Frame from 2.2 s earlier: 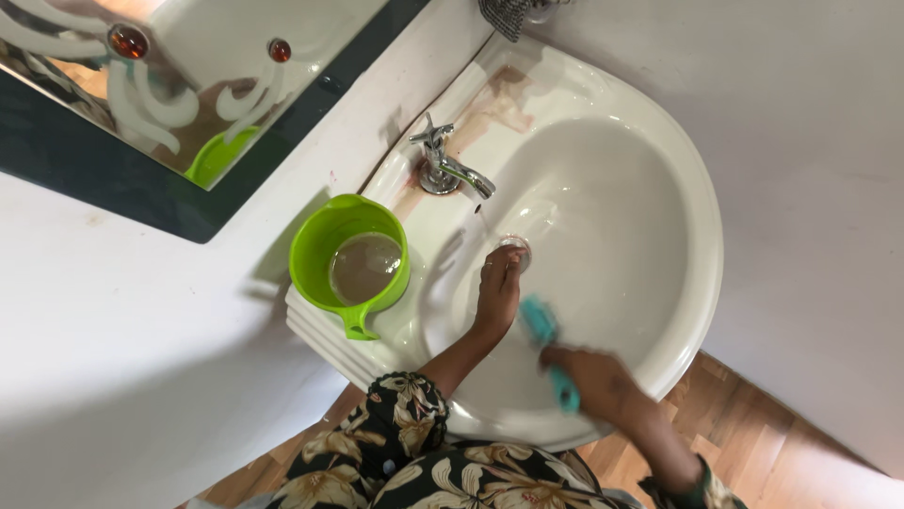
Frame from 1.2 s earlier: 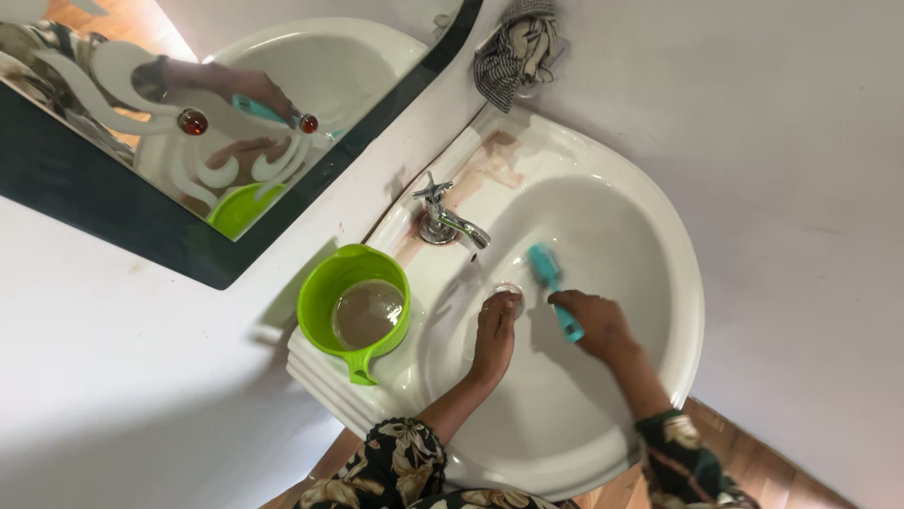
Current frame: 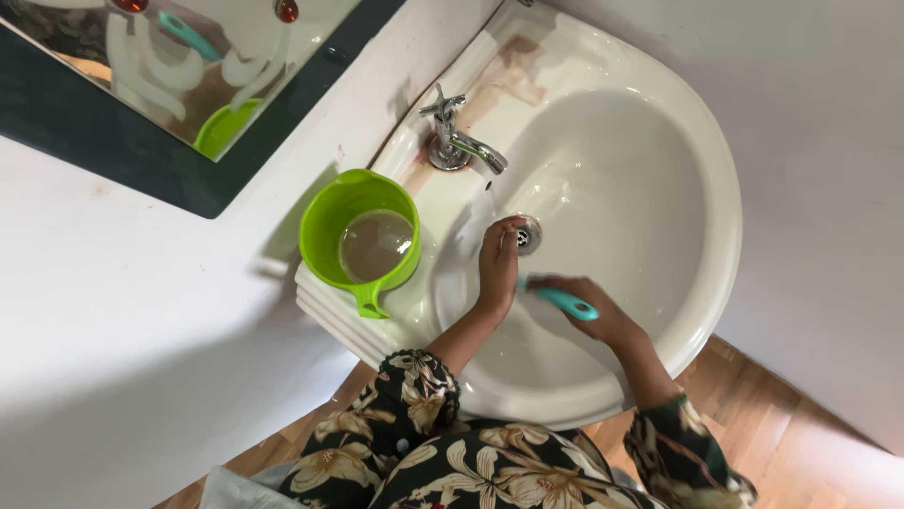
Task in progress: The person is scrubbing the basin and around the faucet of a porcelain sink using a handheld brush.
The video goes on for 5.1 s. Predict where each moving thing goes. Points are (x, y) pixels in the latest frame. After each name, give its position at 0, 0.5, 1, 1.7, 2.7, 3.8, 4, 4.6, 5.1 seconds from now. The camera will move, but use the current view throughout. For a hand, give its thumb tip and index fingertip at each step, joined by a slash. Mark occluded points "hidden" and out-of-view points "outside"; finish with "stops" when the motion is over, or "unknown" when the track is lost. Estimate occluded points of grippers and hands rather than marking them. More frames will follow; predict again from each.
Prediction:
teal scrub brush: (544, 293) (532, 337) (542, 370) (576, 281) (549, 300) (518, 362) (576, 267) (551, 302) (526, 353)
left hand: (509, 228)/(523, 221) (527, 234)/(534, 226) (535, 243)/(539, 231) (537, 247)/(541, 235) (532, 248)/(537, 236) (534, 253)/(539, 241) (536, 258)/(540, 247) (538, 262)/(543, 249) (538, 265)/(542, 254)
right hand: (550, 302)/(525, 280) (567, 351)/(540, 323) (571, 391)/(547, 364) (545, 297)/(548, 303) (546, 326)/(540, 317) (534, 382)/(522, 370) (580, 302)/(565, 279) (564, 333)/(544, 317) (570, 358)/(540, 347)

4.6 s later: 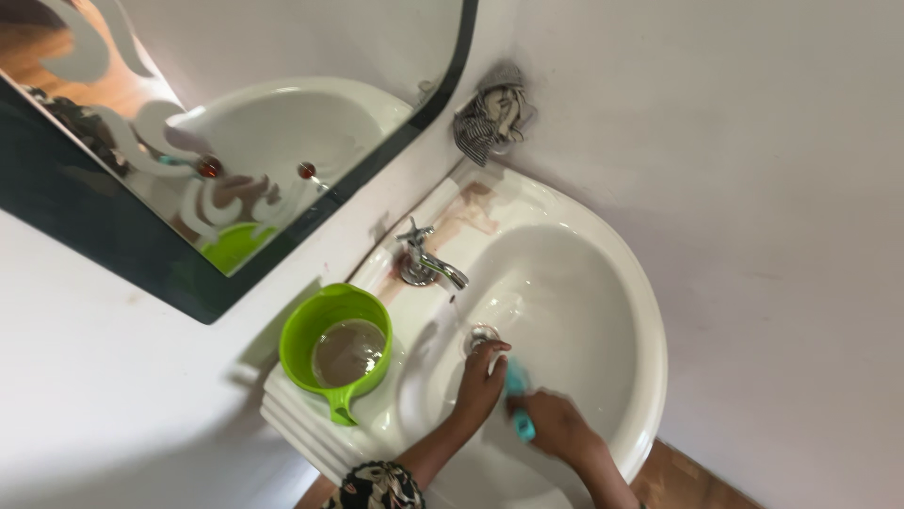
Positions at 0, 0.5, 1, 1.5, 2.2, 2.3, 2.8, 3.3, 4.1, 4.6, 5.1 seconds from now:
teal scrub brush: (518, 397) (495, 446) (515, 455) (498, 432) (514, 404) (507, 459) (506, 446) (509, 431) (516, 419) (513, 433) (510, 447)
right hand: (532, 428)/(513, 413) (536, 449)/(508, 439) (531, 472)/(509, 460) (502, 456)/(500, 452) (529, 428)/(506, 417) (531, 477)/(508, 473) (514, 464)/(507, 461) (516, 452)/(508, 445) (521, 441)/(516, 435) (516, 451)/(515, 447) (526, 468)/(511, 459)

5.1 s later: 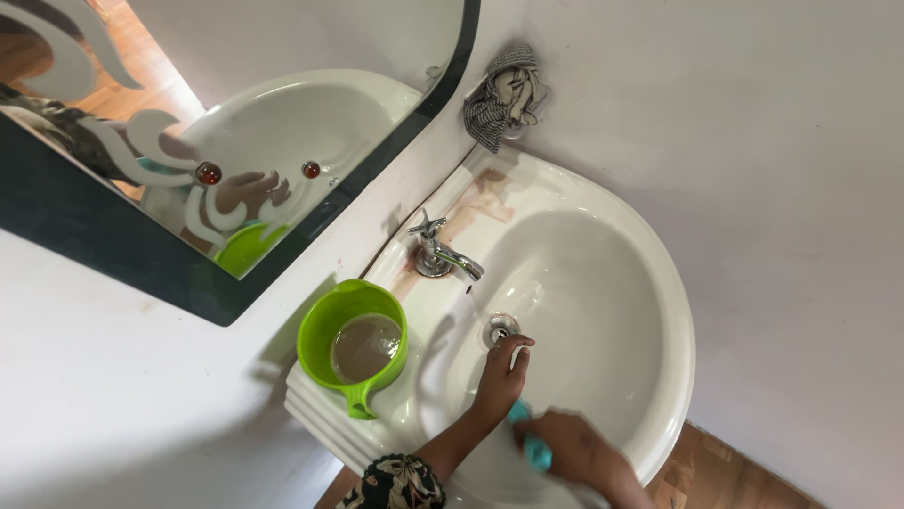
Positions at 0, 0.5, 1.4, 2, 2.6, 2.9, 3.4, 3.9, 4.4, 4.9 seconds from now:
teal scrub brush: (527, 433) (522, 422) (511, 460) (519, 406) (549, 360) (531, 414) (530, 381) (534, 362) (523, 371) (546, 366)
left hand: (526, 351)/(530, 343) (522, 348)/(532, 346) (507, 340)/(519, 340) (512, 345)/(523, 344) (521, 351)/(527, 349) (524, 351)/(530, 349) (524, 353)/(528, 351) (525, 352)/(531, 350) (519, 349)/(532, 349) (529, 357)/(537, 352)
right hand: (544, 455)/(528, 445) (529, 440)/(523, 433) (531, 474)/(516, 462) (518, 428)/(518, 425) (542, 389)/(536, 380) (536, 434)/(523, 421) (526, 400)/(523, 394) (544, 382)/(527, 361) (533, 395)/(514, 369) (540, 386)/(536, 378)

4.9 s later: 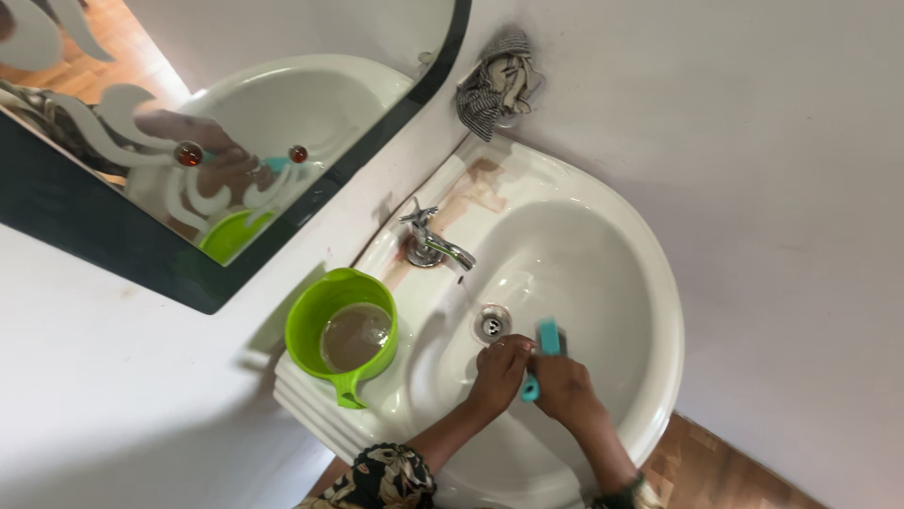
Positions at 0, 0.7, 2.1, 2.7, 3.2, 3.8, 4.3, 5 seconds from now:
teal scrub brush: (541, 361) (520, 377) (510, 356) (534, 310) (537, 338) (544, 349) (556, 295) (529, 398)
left hand: (524, 351)/(532, 347) (531, 391)/(537, 356) (514, 339)/(518, 324) (496, 327)/(500, 316) stops
right hand: (535, 380)/(531, 373) (533, 380)/(533, 358) (524, 403)/(519, 374) (525, 353)/(525, 350) (528, 394)/(529, 374) (538, 395)/(546, 372) (551, 364)/(551, 352) (549, 465)/(550, 460)

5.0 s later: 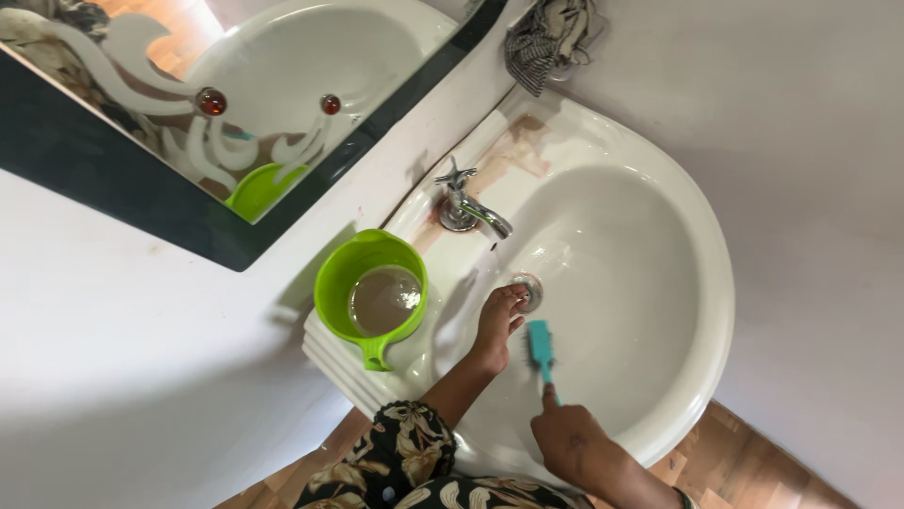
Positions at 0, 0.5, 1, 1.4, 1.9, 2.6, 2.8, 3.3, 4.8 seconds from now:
teal scrub brush: (545, 373) (535, 379) (536, 364) (511, 349) (567, 327) (532, 390) (582, 338) (575, 354) (557, 373)
left hand: (514, 298)/(521, 290) (516, 295)/(523, 289) (540, 323)/(537, 303) (544, 326)/(542, 305) (548, 327)/(545, 307) (539, 329)/(545, 304) (539, 331)/(546, 307) (538, 335)/(546, 312) (520, 358)/(525, 317)
right hand: (559, 442)/(559, 436) (578, 441)/(552, 407) (554, 411)/(543, 397) (544, 418)/(528, 401) (558, 399)/(561, 397) (563, 451)/(565, 450) (568, 408)/(569, 399) (557, 417)/(560, 402) (540, 393)/(553, 394)

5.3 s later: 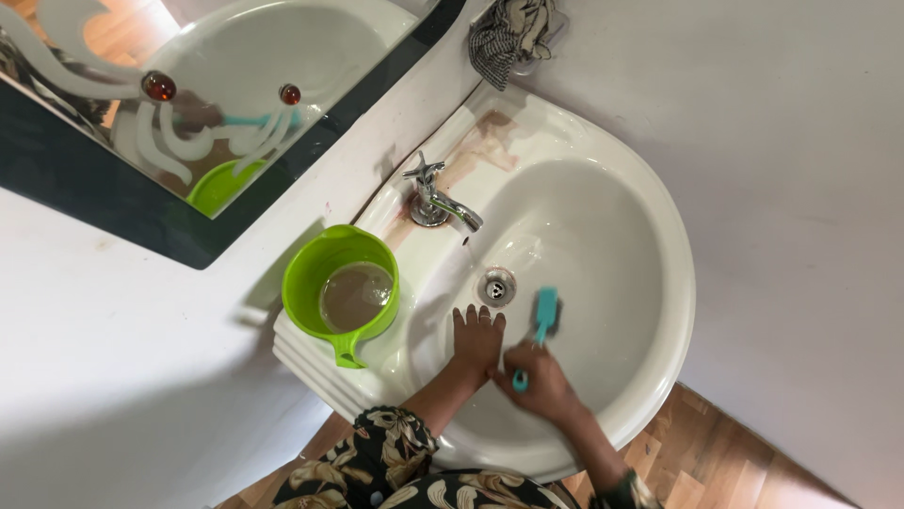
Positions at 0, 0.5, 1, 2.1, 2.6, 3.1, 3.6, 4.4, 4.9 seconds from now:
teal scrub brush: (537, 339) (540, 342) (531, 379) (542, 348) (527, 354) (526, 372) (531, 373) (554, 351) (545, 353)
left hand: (491, 357)/(493, 317) (483, 343)/(487, 312) (491, 339)/(488, 314) (503, 350)/(500, 330) (498, 349)/(500, 333) (501, 349)/(499, 337) (500, 364)/(499, 342) (502, 356)/(497, 342) (487, 346)/(491, 330)
right hand: (493, 376)/(517, 379) (500, 376)/(516, 380) (495, 422)/(520, 424) (494, 419)/(514, 402) (540, 429)/(554, 400) (502, 416)/(525, 407) (499, 390)/(525, 396) (509, 397)/(537, 396) (502, 395)/(518, 393)

